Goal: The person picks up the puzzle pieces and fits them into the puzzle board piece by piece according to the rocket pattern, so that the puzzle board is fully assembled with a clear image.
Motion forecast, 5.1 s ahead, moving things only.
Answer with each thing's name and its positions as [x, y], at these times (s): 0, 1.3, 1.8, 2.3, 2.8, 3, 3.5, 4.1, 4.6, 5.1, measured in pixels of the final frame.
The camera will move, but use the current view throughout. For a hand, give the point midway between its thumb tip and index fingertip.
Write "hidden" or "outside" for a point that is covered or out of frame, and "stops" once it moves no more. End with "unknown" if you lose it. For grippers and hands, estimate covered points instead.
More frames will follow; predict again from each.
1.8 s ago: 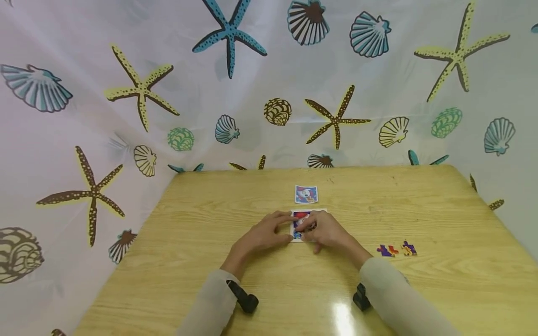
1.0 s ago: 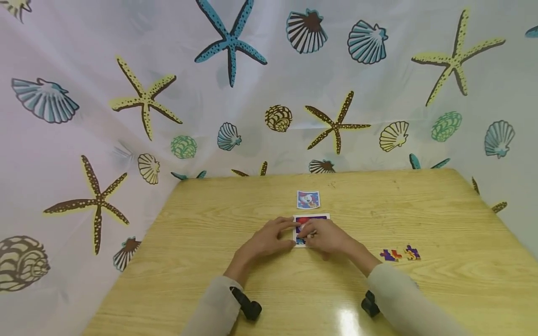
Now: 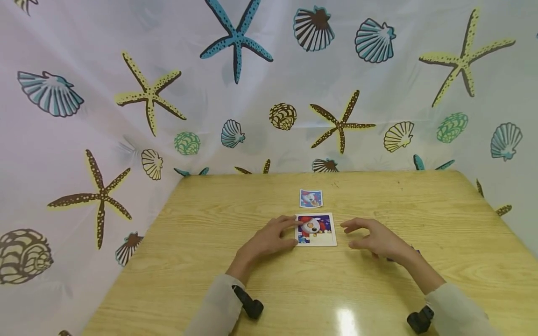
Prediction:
purple and orange puzzle piece: [393, 255] [393, 255] [394, 255] [394, 256] [386, 251] [382, 246] [366, 239] [348, 234] [336, 235] [323, 237]
right hand: [324, 227] [361, 240] [365, 245] [364, 247] [359, 242] [356, 238] [342, 234] [326, 228] [316, 229] [305, 231]

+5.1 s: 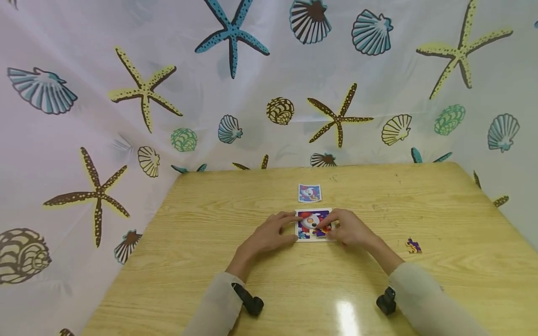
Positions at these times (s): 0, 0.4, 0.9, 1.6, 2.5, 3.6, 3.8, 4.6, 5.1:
right hand: [304, 226] [298, 227] [297, 227] [298, 227] [315, 220] [339, 224] [347, 225] [371, 227] [381, 236]

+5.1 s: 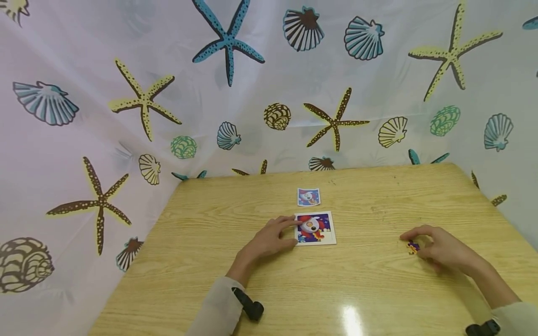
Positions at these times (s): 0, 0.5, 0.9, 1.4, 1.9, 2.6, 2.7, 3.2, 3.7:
purple and yellow puzzle piece: [412, 247] [410, 246] [407, 243] [391, 238] [369, 232] [343, 230] [339, 231] [329, 231] [324, 234]
right hand: [380, 237] [378, 236] [375, 237] [362, 231] [345, 226] [322, 226] [319, 226] [310, 227] [306, 230]

